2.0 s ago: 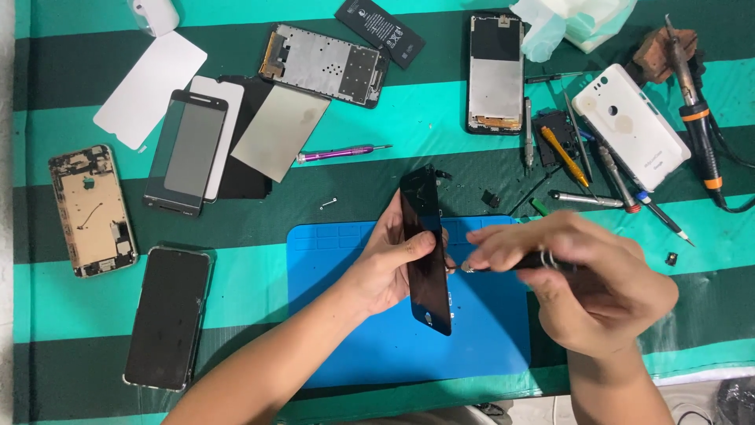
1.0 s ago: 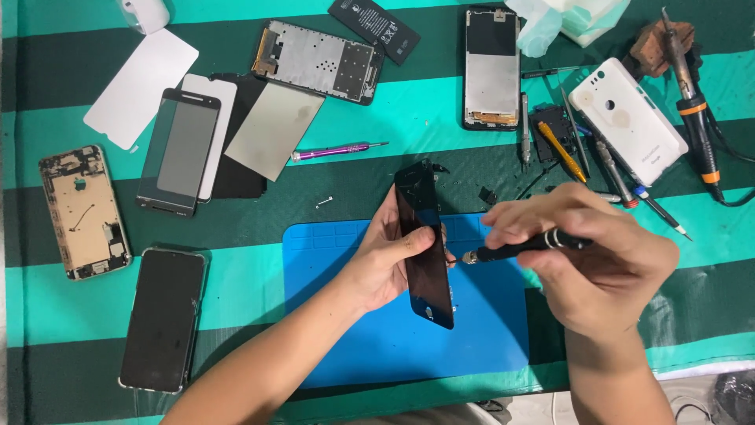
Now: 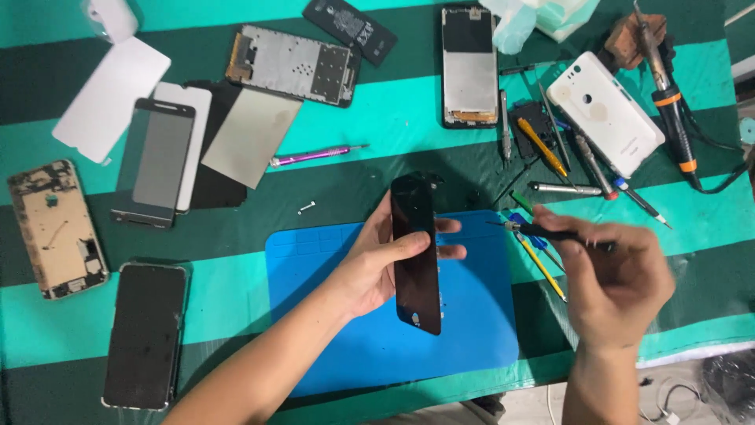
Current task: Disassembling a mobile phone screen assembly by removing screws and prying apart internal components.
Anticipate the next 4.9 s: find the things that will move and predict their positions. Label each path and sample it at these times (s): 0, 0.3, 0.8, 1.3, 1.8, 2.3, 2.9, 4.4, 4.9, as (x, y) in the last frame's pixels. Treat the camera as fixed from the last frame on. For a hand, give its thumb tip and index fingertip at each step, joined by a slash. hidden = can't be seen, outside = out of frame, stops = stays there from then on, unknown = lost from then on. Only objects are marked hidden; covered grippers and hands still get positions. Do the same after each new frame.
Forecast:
black phone screen assembly with metal backplate: (415, 254) (445, 283) (443, 277) (442, 277) (466, 282) (461, 278) (463, 278) (406, 246) (405, 241)
black precision screwdriver: (552, 234) (535, 259) (541, 259) (544, 254) (550, 259) (559, 260) (556, 260) hidden (716, 353)
left hand: (427, 237)/(429, 197) (463, 275)/(474, 218) (462, 275)/(462, 214) (462, 275)/(464, 217) (486, 287)/(486, 232) (478, 282)/(479, 216) (482, 285)/(483, 225) (413, 232)/(411, 186) (416, 244)/(396, 173)
right hand: (569, 243)/(587, 238) (549, 268)/(566, 279) (558, 271)/(570, 279) (563, 263)/(574, 268) (563, 266)/(577, 272) (575, 268)/(591, 274) (572, 266)/(585, 272) (613, 265)/(657, 256) (641, 251)/(696, 235)

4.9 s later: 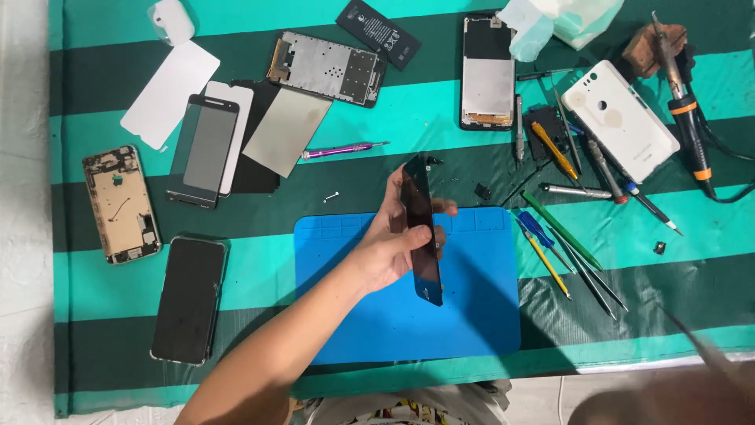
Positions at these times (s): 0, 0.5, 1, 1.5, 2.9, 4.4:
black phone screen assembly with metal backplate: (421, 230) (406, 215) (410, 220) (410, 220) (402, 212) (403, 215)
black precision screwdriver: (696, 342) (511, 220) (498, 249) (494, 251) (473, 261) (480, 268)
left hand: (431, 233)/(417, 170) (413, 209)/(401, 152) (423, 226)/(414, 152) (423, 224)/(412, 155) (417, 213)/(390, 143) (423, 220)/(409, 168)
right hand: (636, 249)/(686, 237) (509, 235)/(565, 200) (499, 263)/(541, 248) (497, 265)/(535, 244) (463, 269)/(505, 247) (475, 291)/(512, 263)

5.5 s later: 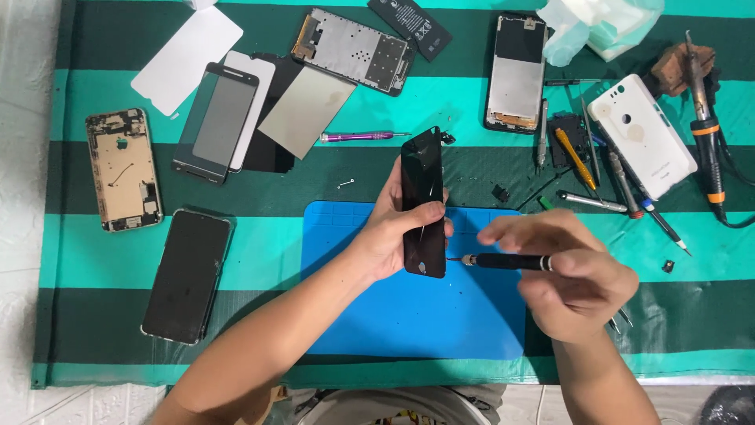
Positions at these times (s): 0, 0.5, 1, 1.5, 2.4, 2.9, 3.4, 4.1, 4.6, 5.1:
black phone screen assembly with metal backplate: (422, 203) (424, 204) (424, 203) (417, 195) (415, 194) (401, 214) (391, 203) (393, 206) (449, 221) (425, 212)
black precision screwdriver: (513, 262) (516, 253) (535, 248) (480, 255) (506, 228) (519, 218) (527, 213) (542, 197) (526, 201) (534, 254)
left hand: (444, 208)/(432, 161) (445, 209)/(430, 157) (445, 209)/(431, 159) (437, 198)/(422, 160) (434, 202)/(414, 151) (403, 202)/(424, 140) (369, 167)/(450, 146) (366, 159)/(459, 152) (422, 177)/(481, 181) (432, 199)/(442, 188)
right hand: (528, 281)/(553, 259) (524, 264)/(563, 237) (557, 254)/(596, 220) (450, 247)/(442, 251) (487, 235)/(485, 217) (512, 224)/(533, 231) (521, 215)/(539, 228) (528, 181)/(524, 179) (521, 191)/(512, 170) (571, 261)/(551, 256)

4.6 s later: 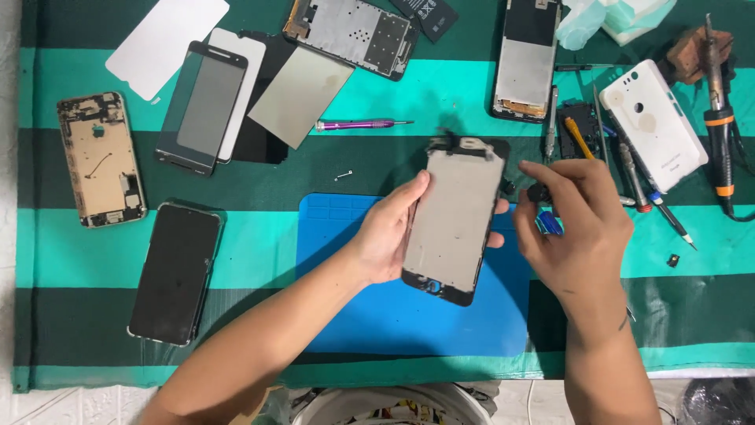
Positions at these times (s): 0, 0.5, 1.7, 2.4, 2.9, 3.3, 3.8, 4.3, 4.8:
black phone screen assembly with metal backplate: (455, 220) (430, 209) (431, 205) (428, 202) (425, 198) (419, 186) (418, 182) (411, 175) (411, 175)
black precision screwdriver: (539, 198) (553, 260) (533, 288) (531, 288) (529, 286) (532, 266) (532, 247) (528, 231) (529, 240)
left hand: (427, 173)/(490, 176) (438, 196)/(447, 183) (431, 193)/(448, 166) (429, 191)/(445, 166) (427, 186)/(440, 160) (422, 177)/(428, 150) (425, 176)/(427, 146) (419, 172)/(418, 141) (418, 173)/(416, 139)
right hand: (534, 188)/(525, 165) (597, 271)/(570, 262) (582, 302)/(559, 281) (558, 303)/(553, 284) (550, 296)/(547, 281) (528, 269)/(542, 260) (526, 254)/(546, 248) (522, 231)/(539, 220) (514, 236)/(518, 235)

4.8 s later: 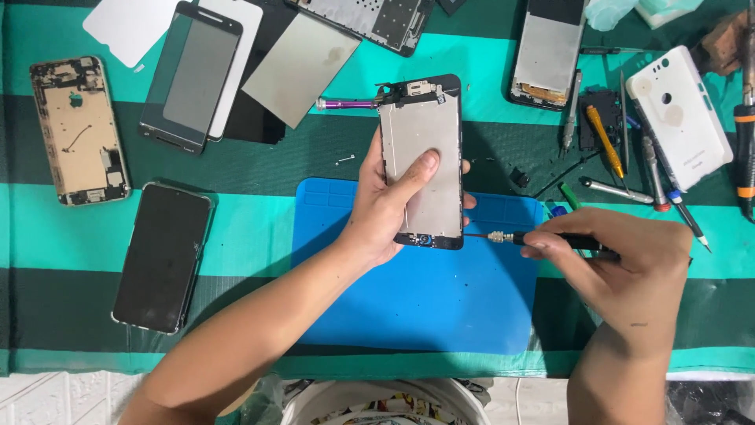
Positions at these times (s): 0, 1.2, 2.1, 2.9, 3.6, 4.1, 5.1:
black phone screen assembly with metal backplate: (422, 163) (423, 163) (423, 159) (424, 159) (424, 158) (437, 175) (462, 166)
black precision screwdriver: (549, 240) (547, 234) (545, 233) (546, 235) (555, 232) (566, 237) (574, 274)
left hand: (432, 161)/(430, 122) (436, 161)/(432, 121) (434, 158)/(431, 120) (436, 157)/(431, 118) (432, 150)/(432, 120) (441, 200)/(439, 128) (459, 236)/(448, 118)
right hand: (533, 235)/(536, 233) (531, 239)/(533, 227) (540, 243)/(536, 233) (528, 247)/(543, 226) (538, 249)/(548, 225) (560, 248)/(574, 226) (561, 280)/(568, 268)

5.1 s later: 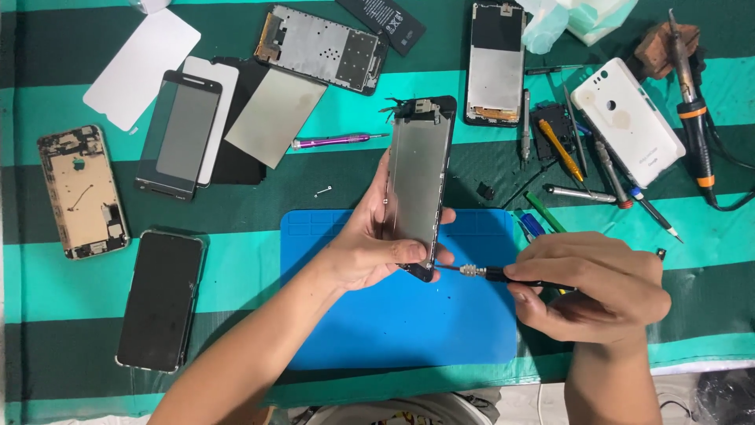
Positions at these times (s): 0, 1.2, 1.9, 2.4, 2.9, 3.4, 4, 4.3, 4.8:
black phone screen assembly with metal backplate: (419, 188) (405, 169) (404, 166) (405, 164) (406, 164) (447, 193) (459, 208) (460, 209) (461, 223)
black precision screwdriver: (519, 275) (517, 251) (516, 243) (517, 243) (546, 238) (548, 270) (533, 266) stops
left hand: (421, 252)/(404, 146) (423, 232)/(378, 128) (426, 229)/(376, 126) (429, 226)/(380, 125) (429, 228)/(381, 124) (452, 243)/(429, 150) (455, 250)/(447, 164) (456, 252)/(449, 165) (448, 254)/(461, 182)
right hand: (508, 282)/(514, 270) (496, 277)/(505, 237) (497, 275)/(507, 228) (505, 260)/(507, 240) (539, 248)/(545, 234) (542, 269)/(541, 251) (530, 271)/(531, 259) (531, 268)/(532, 258) (531, 264)/(524, 253)

